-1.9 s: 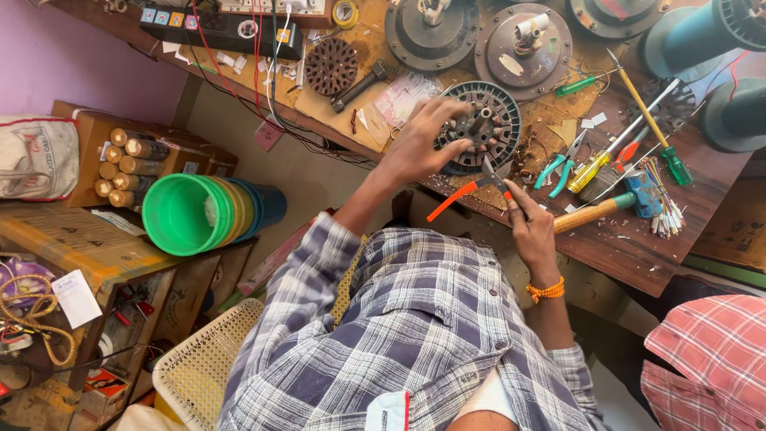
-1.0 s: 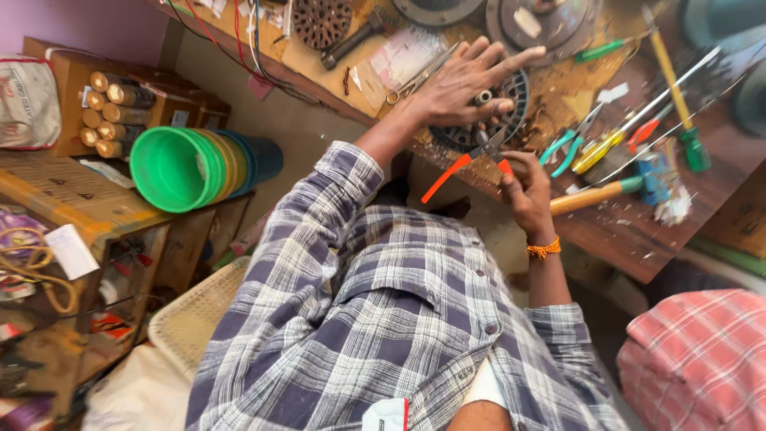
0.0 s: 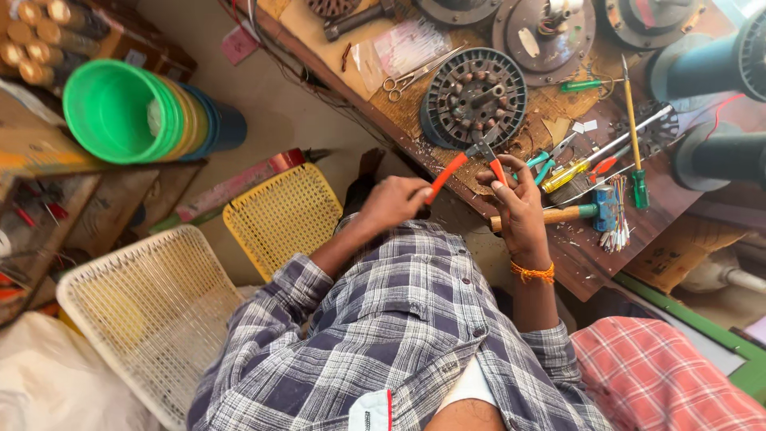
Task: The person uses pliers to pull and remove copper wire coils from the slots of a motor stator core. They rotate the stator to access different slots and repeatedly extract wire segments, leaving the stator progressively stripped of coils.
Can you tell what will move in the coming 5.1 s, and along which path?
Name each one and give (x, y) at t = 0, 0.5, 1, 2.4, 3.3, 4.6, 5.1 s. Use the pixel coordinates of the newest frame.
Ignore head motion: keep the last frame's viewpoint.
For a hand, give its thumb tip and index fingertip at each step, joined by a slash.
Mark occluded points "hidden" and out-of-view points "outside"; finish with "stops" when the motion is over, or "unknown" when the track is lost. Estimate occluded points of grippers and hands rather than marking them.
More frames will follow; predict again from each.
red-handled pliers: (479, 153) (522, 138) (464, 165) (521, 173) (492, 157) (466, 151) (463, 149)
left hand: (433, 193)/(431, 191) (487, 207)/(473, 212) (509, 117)/(507, 78) (470, 154)/(484, 173) (486, 156)/(484, 171) (498, 119)/(503, 99) (496, 130)/(515, 98)
right hand: (496, 184)/(501, 157) (531, 158)/(482, 168) (454, 183)/(446, 184) (529, 191)/(527, 170) (494, 168)/(498, 148) (475, 170)/(485, 152) (474, 169)/(474, 157)

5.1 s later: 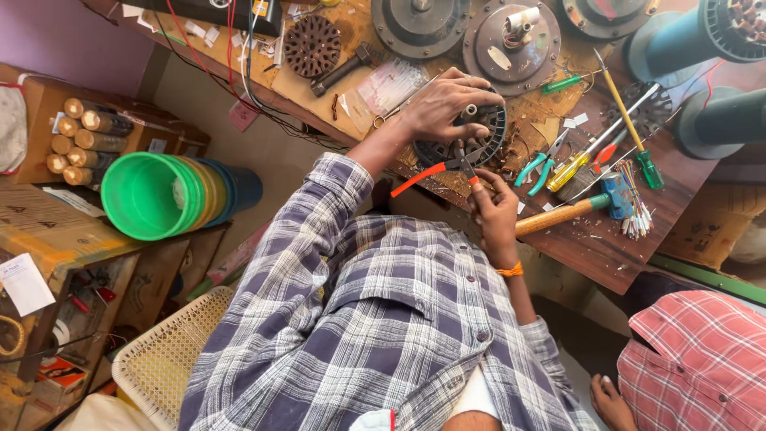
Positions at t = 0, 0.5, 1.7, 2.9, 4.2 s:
red-handled pliers: (460, 166) (471, 164) (474, 175) (549, 175) (492, 178)
motor stator in round housing: (461, 122) (468, 116) (482, 111) (488, 94) (490, 122)
left hand: (488, 138)/(503, 100) (439, 116)/(438, 101) (525, 108)/(529, 60) (519, 176)/(540, 201) (531, 124)/(524, 102)
right hand: (475, 185)/(474, 172) (499, 183)/(485, 163) (467, 189)/(450, 196) (567, 184)/(564, 160) (511, 196)/(524, 172)

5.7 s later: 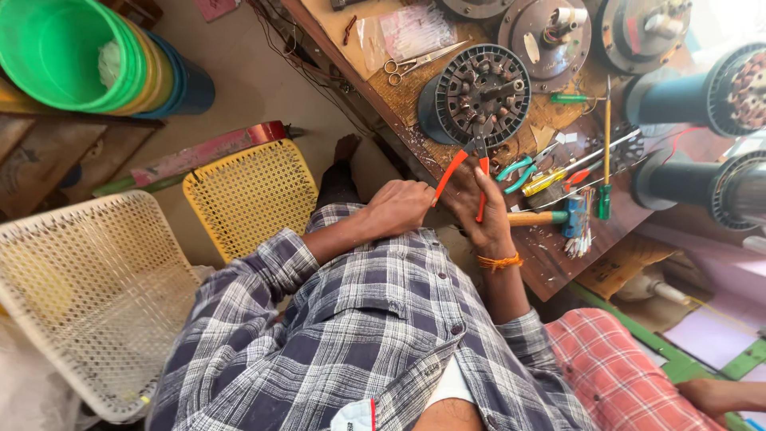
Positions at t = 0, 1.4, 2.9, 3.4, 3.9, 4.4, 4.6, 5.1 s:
red-handled pliers: (475, 151) (473, 158) (484, 161) (465, 165) (465, 154) (461, 153) (465, 153) (470, 150)
left hand: (424, 207)/(426, 202) (525, 114)/(524, 87) (471, 160)/(465, 195) (469, 138)/(471, 111) (518, 117)/(522, 101) (513, 123)/(516, 109) (508, 135)/(521, 114) (420, 165)/(412, 165)
right hand: (479, 172)/(463, 157) (454, 180)/(447, 187) (491, 177)/(496, 160) (478, 187)/(481, 173) (482, 173)/(489, 162) (471, 173)/(475, 164) (477, 176)/(481, 166) (486, 186)/(490, 162)

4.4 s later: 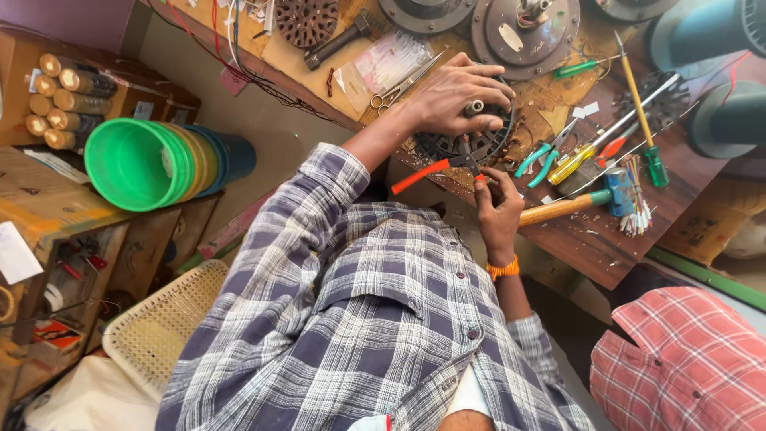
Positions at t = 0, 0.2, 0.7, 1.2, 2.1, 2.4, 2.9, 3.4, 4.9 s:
red-handled pliers: (463, 164) (466, 164) (469, 161) (466, 163) (468, 172) (474, 175) (480, 201) (489, 158) (468, 166)
left hand: (499, 127)/(503, 108) (498, 141)/(509, 112) (424, 188)/(419, 188) (447, 218)/(427, 224) (502, 120)/(499, 90) (498, 123)/(496, 100) (490, 123)/(506, 71) (470, 169)/(475, 202) (512, 134)/(532, 92)
right hand: (478, 182)/(481, 170) (483, 184)/(486, 172) (492, 194)/(494, 165) (479, 179)/(441, 187) (450, 197)/(448, 189) (469, 189)/(476, 177) (485, 216)/(494, 196) (494, 176)/(499, 154) (480, 185)/(490, 173)

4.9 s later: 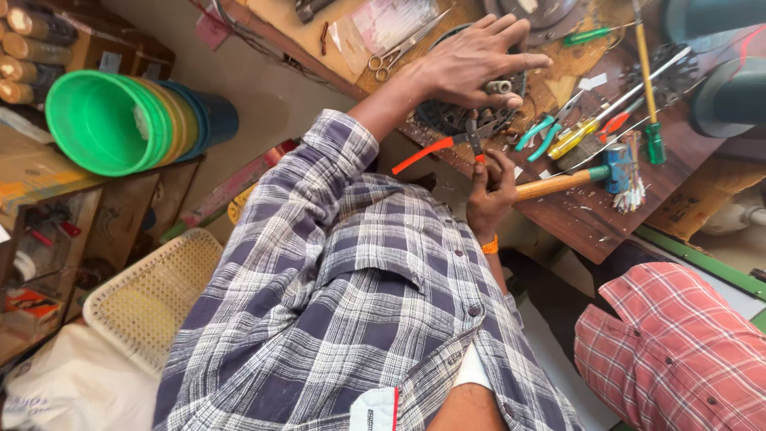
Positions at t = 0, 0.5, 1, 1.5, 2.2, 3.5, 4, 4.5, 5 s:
red-handled pliers: (469, 139) (475, 135) (479, 137) (486, 136) (472, 145) (531, 143) (507, 146) (475, 134) (467, 140)
left hand: (519, 108)/(542, 63) (518, 95)/(541, 28) (430, 174)/(422, 178) (456, 199)/(441, 204) (450, 148)/(452, 137) (486, 157)/(503, 177) (462, 138)/(456, 177) (502, 80)/(505, 29) (501, 100)/(507, 85)
right hand: (480, 160)/(492, 147) (497, 153)/(489, 133) (491, 170)/(493, 140) (500, 154)/(455, 159) (467, 158)/(450, 155) (539, 155)/(540, 132) (519, 163)/(528, 136) (498, 154)/(493, 136) (485, 157)/(499, 135)

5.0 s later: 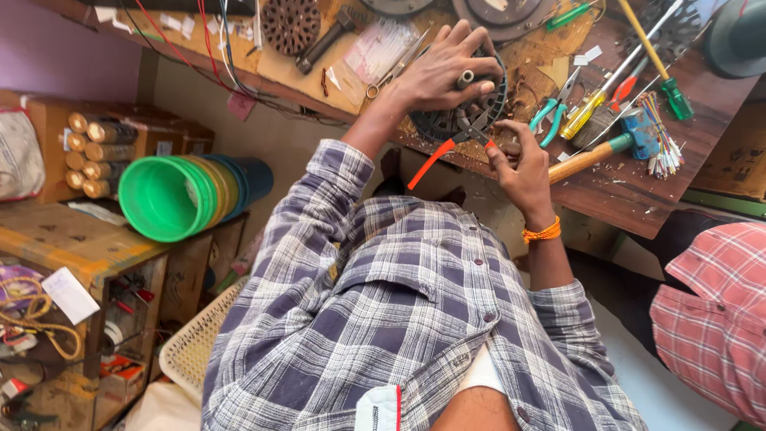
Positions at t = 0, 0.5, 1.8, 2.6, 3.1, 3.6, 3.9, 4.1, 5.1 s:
red-handled pliers: (469, 138) (472, 136) (475, 143) (523, 163) (527, 158) (509, 134) (491, 138) (474, 146) (473, 136)
left hand: (492, 92)/(495, 77) (505, 92)/(526, 36) (457, 151)/(456, 142) (492, 89)/(479, 40) (481, 95)/(477, 54) (486, 153)/(486, 182) (462, 149)/(452, 159) (448, 119)/(441, 93) (500, 94)/(513, 34)
right hand: (491, 149)/(500, 125) (494, 145)/(497, 139) (474, 162)/(462, 166) (511, 177)/(507, 170) (542, 174)/(522, 165) (516, 147)/(525, 122) (508, 157)/(507, 136) (493, 163)/(492, 146) (489, 151)/(500, 136)

